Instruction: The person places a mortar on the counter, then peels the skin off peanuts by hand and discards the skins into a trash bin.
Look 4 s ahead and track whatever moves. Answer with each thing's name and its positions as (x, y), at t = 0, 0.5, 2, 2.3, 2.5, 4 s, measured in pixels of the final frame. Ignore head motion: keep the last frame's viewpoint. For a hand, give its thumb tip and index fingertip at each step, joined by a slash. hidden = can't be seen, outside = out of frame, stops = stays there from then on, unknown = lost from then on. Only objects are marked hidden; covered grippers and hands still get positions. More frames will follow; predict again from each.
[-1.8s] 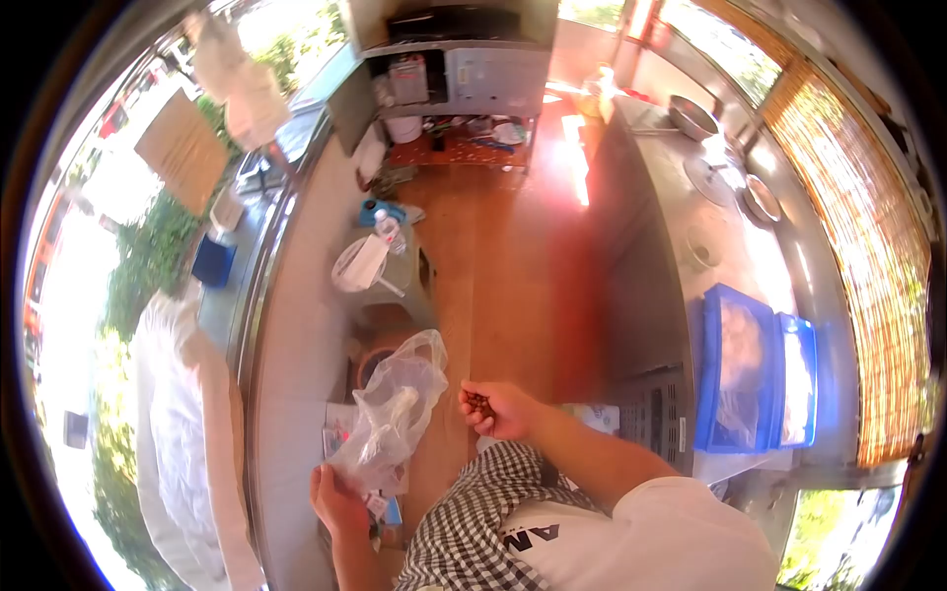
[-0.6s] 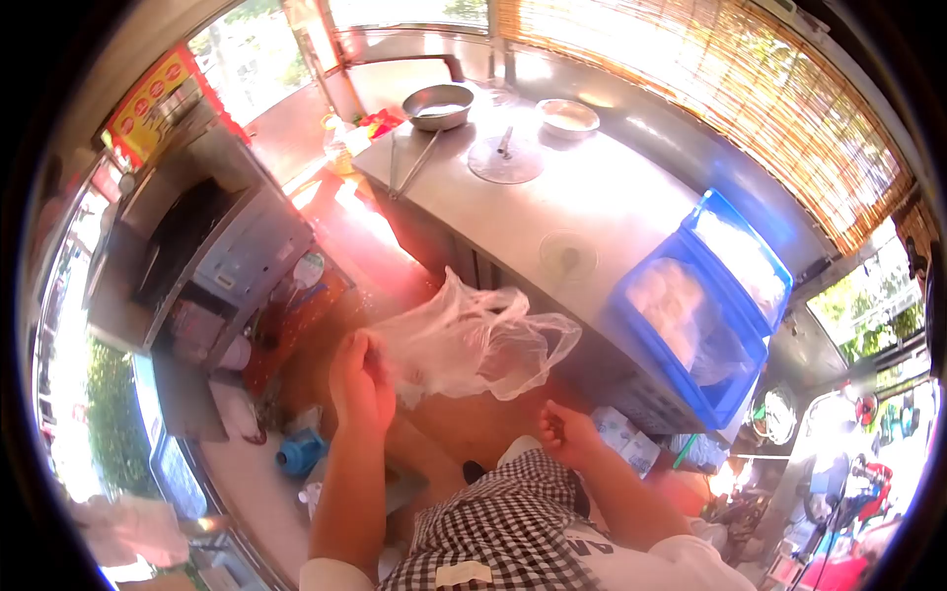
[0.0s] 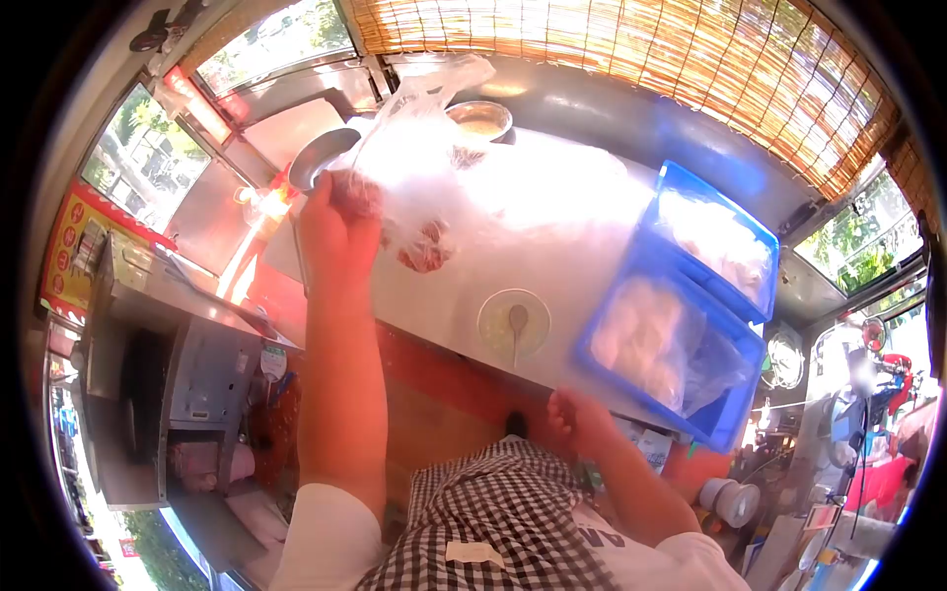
clear plastic bag of peanuts: (419, 185) (449, 217) stops
handful of peanuts: (564, 418) hidden (586, 390) (611, 413) (622, 425) hidden
clear bowl with spoon: (513, 322) (513, 322) (523, 315) (550, 262) (557, 254) (557, 254)
blue crate of dough: (669, 347) (669, 347) (669, 347) (669, 347) (669, 347) (711, 310)
left hand: (326, 173)/(333, 172) (392, 213)/(396, 217) (495, 315)/(490, 317) (526, 277)/(527, 283) (574, 323)/(567, 332) (647, 310)/(639, 323)
right hand: (563, 387)/(558, 402) (585, 328)/(570, 338) (599, 372)/(588, 373) (622, 394)/(612, 395) (636, 410)/(628, 408) (706, 372)/(701, 371)

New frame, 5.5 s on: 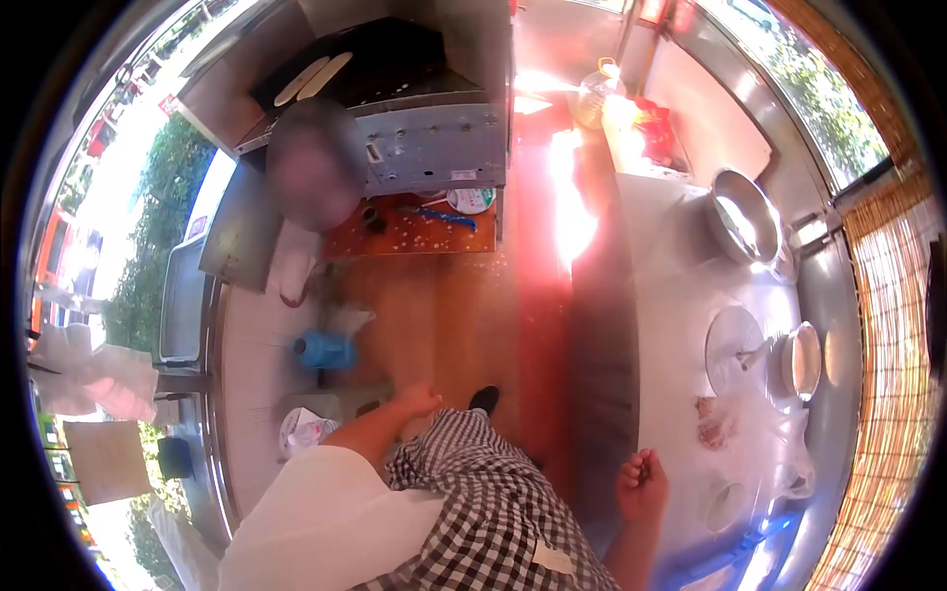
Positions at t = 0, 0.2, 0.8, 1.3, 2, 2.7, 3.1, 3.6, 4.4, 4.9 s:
handful of peanuts: (642, 473) (610, 450) (569, 391) (520, 289) hidden hidden hidden hidden hidden hidden
stone mortar with pestle: hidden hidden hidden hidden hidden hidden (429, 195) (410, 229) (587, 377) (662, 511)
small clear plastic cover bag: hidden hidden hidden hidden hidden hidden (436, 193) (422, 218) (615, 387) (682, 528)
left hand: (440, 398)/(432, 398) (420, 380)/(415, 382) (390, 370)/(387, 375) (395, 256)/(389, 263) (417, 210)/(419, 215) (429, 183)/(435, 187) (426, 194)/(431, 195) (410, 235)/(409, 231) (578, 363)/(588, 367) (676, 501)/(672, 499)
right hand: (655, 451)/(648, 455) (624, 424)/(616, 431) (573, 362)/(567, 370) (529, 271)/(520, 275) (483, 268)/(475, 272) (453, 290)/(446, 290) (457, 291)/(450, 292) (459, 299)/(451, 299) (567, 499)/(558, 492) (576, 557)/(574, 551)

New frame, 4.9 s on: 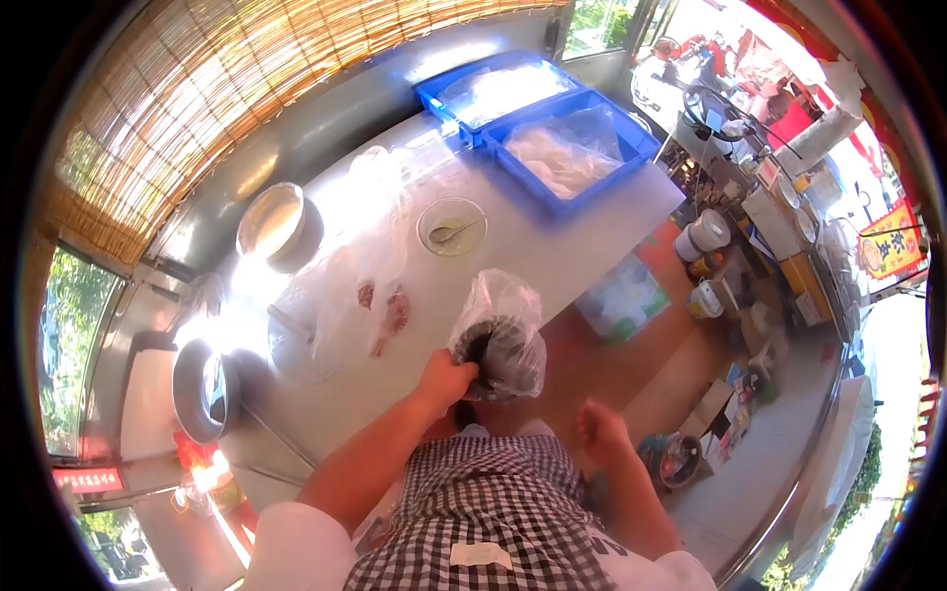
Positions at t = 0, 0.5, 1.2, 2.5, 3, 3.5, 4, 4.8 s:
handful of peanuts: hidden hidden hidden hidden (588, 288) (605, 273) (589, 253) (577, 264)
stone mortar with pestle: (496, 355) (535, 290) (536, 296) (536, 296) (531, 285) (532, 241) stops
small clear plastic cover bag: (500, 318) (549, 263) (564, 241) (530, 316) (495, 339) (506, 300) (470, 276) (470, 276)
left hand: (475, 364)/(477, 357) (514, 287)/(503, 286) (549, 261)/(531, 215) (598, 329)/(596, 313) (536, 311)/(536, 325) (493, 256)/(488, 257) (527, 235)/(530, 222) (544, 240)/(550, 233)
right hand: (590, 400)/(586, 411) (620, 335)/(616, 345) (622, 273)/(620, 283) (579, 272)/(574, 283) (576, 268)/(576, 279) (594, 251)/(593, 263) (580, 232)/(568, 238) (573, 233)/(557, 239)

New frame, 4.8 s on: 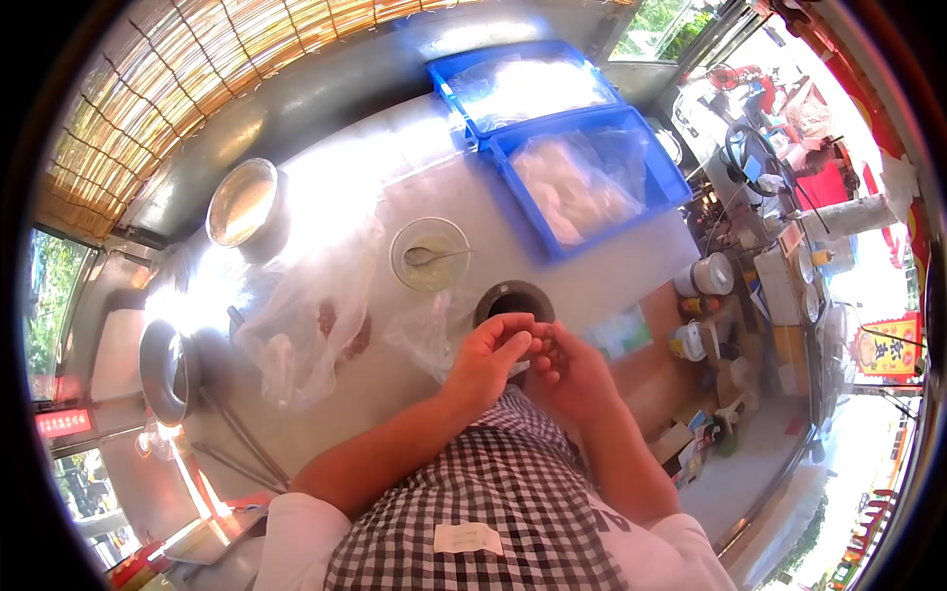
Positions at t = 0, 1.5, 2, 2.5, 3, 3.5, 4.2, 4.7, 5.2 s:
handful of peanuts: (553, 362) (568, 326) (571, 324) (574, 322) (577, 320) hidden hidden (581, 320) (579, 329)
left hand: (522, 334)/(533, 321) (530, 294)/(563, 292) (528, 292)/(565, 290) (506, 291)/(532, 286) (528, 294)/(538, 280) (547, 303)/(560, 291) (548, 300)/(552, 292) (537, 308)/(538, 297) (558, 315)/(559, 294)
right hand: (561, 322)/(539, 328) (565, 289)/(547, 304) (564, 287)/(542, 304) (578, 282)/(559, 297) (568, 285)/(551, 302) (566, 282)/(544, 296) (570, 283)/(550, 299) (572, 287)/(557, 302) (568, 294)/(557, 305)

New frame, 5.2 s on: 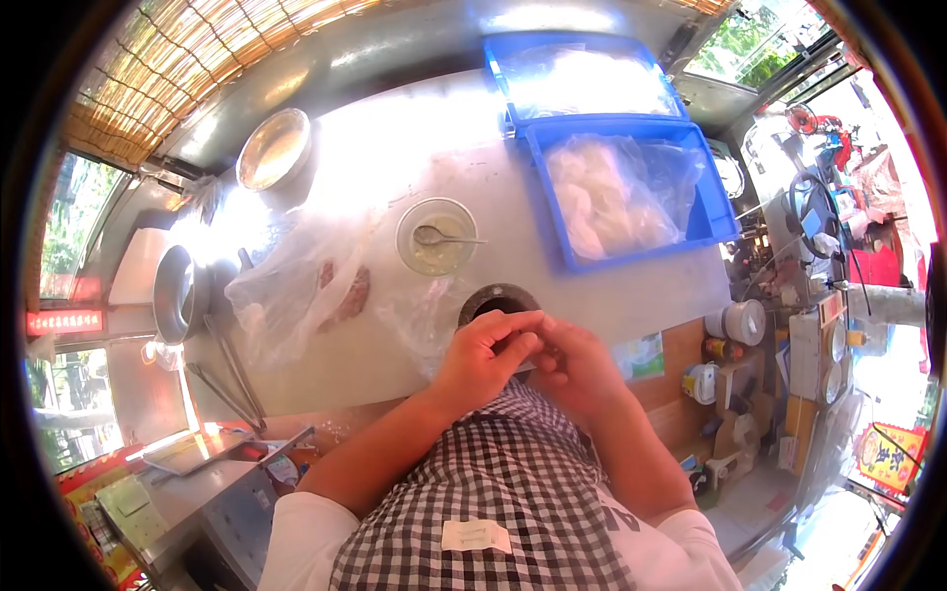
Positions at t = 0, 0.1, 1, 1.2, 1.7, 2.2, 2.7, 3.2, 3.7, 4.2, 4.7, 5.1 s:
handful of peanuts: (552, 359) (553, 359) hidden hidden hidden hidden (560, 362) (568, 371) (580, 365) (581, 364) (583, 365) hidden
left hand: (531, 340)/(539, 318) (532, 341)/(541, 317) (538, 345)/(542, 326) (531, 342)/(535, 325) (508, 335)/(504, 329) (503, 326)/(497, 326) (538, 345)/(542, 336) (560, 360)/(563, 347) (518, 332)/(538, 315) (512, 315)/(535, 301) (512, 322)/(525, 308) (512, 325)/(525, 307)
right hand: (552, 319)/(536, 327) (552, 318)/(537, 329) (550, 316)/(535, 336) (550, 317)/(535, 338) (567, 318)/(552, 341) (569, 323)/(553, 344) (566, 324)/(546, 347) (575, 331)/(557, 346) (582, 331)/(568, 344) stops

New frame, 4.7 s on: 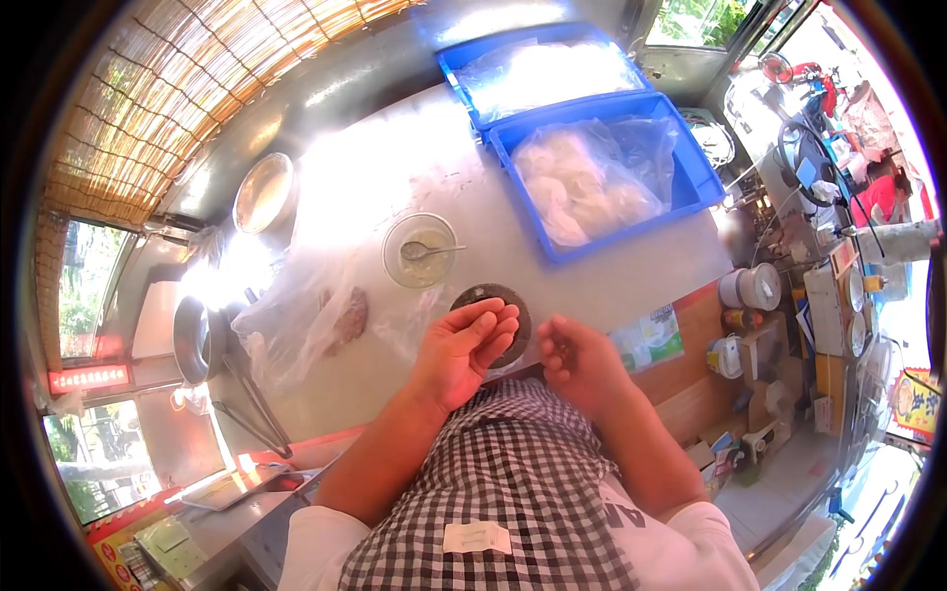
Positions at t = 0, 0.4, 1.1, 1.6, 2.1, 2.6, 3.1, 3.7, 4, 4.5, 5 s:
left hand: (483, 317)/(496, 302) (483, 320)/(494, 301) (484, 317)/(493, 310) (489, 316)/(495, 310) (519, 323)/(531, 325) (550, 342)/(550, 335) (565, 349)/(568, 347) (527, 337)/(524, 336) (523, 338)/(516, 337) (506, 342)/(499, 343) (489, 338)/(485, 341)

